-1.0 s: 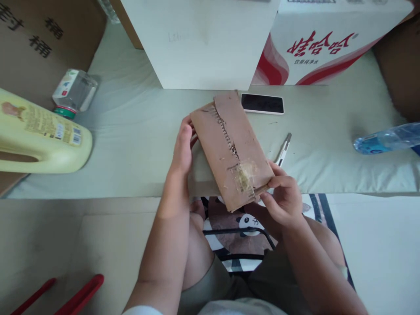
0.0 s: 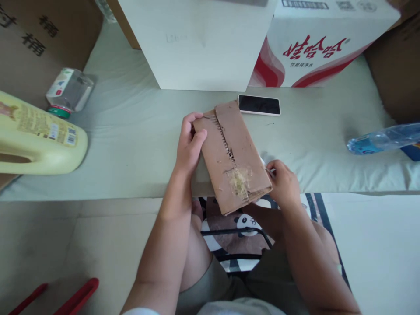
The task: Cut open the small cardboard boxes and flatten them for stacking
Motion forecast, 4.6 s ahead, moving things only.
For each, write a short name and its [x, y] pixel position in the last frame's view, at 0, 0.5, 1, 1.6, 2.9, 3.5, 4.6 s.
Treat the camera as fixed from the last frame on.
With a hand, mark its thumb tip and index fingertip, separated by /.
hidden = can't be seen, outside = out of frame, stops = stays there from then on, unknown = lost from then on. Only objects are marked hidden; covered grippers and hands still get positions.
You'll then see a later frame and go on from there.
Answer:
white utility knife: [266, 166] [311, 165] [318, 191] [287, 193] [321, 197] [270, 159] [266, 154]
left hand: [205, 129]/[202, 118] [205, 128]/[202, 118] [205, 127]/[201, 117] [205, 128]/[201, 117] [206, 129]/[201, 118] [210, 134]/[203, 118] [213, 139]/[223, 133]
right hand: [265, 171]/[266, 170] [320, 186]/[314, 183] [338, 221]/[318, 207] [296, 202]/[291, 203] [338, 195]/[327, 201] [258, 179]/[265, 166] [253, 197]/[259, 167]

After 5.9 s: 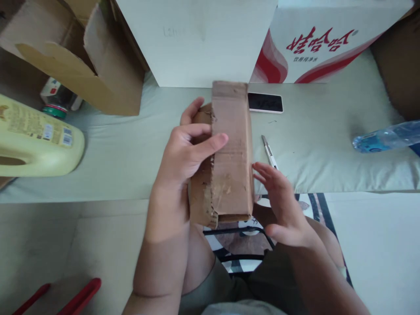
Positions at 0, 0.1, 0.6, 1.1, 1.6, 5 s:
small cardboard box with torn taped seam: [223, 157] [228, 135] [236, 135] [236, 139] [241, 137] [246, 183]
left hand: [224, 133]/[209, 145] [204, 119]/[202, 129] [203, 127]/[208, 114] [215, 144]/[219, 139] [209, 132]/[219, 140] unknown
right hand: [262, 227]/[264, 168] [285, 207]/[292, 161] [267, 173]/[272, 153] [264, 170]/[280, 147] [264, 169]/[295, 149] [293, 178]/[282, 177]

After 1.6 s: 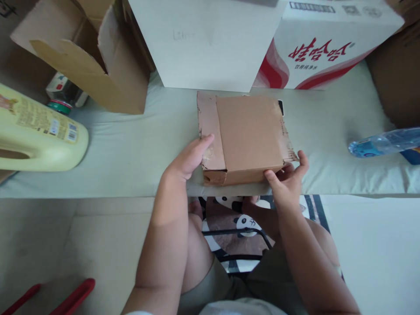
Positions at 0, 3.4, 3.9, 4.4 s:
small cardboard box with torn taped seam: [244, 138] [248, 183] [244, 168] [246, 151]
right hand: [265, 169]/[295, 152] [293, 179]/[282, 177] [281, 180]/[279, 176] [313, 165]/[305, 164]

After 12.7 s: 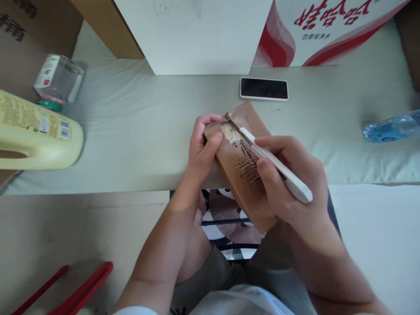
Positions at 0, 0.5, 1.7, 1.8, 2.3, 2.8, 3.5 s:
white utility knife: [270, 160] [274, 159] [285, 168] [287, 168] [289, 169] [293, 174] [281, 175]
right hand: [258, 160]/[251, 150] [263, 164]/[253, 151] [274, 174]/[267, 164] [276, 174]/[270, 166] [275, 173]/[270, 166] [281, 176]/[277, 171] [271, 176]/[266, 172]

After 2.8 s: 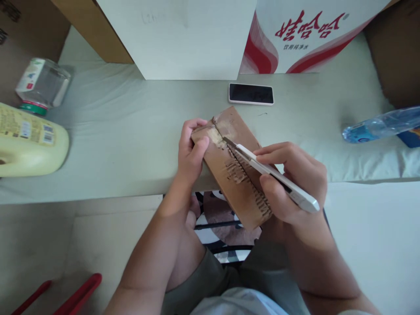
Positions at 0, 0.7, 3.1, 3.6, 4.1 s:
white utility knife: [271, 174] [261, 175] [250, 126] hidden hidden
small brown cardboard box with tabbed flaps: [236, 168] [235, 168] [185, 163] [212, 151] [228, 129]
right hand: [262, 177]/[257, 172] [253, 177]/[247, 173] [249, 166]/[231, 158] [245, 185]/[240, 153] [233, 173]/[236, 150]

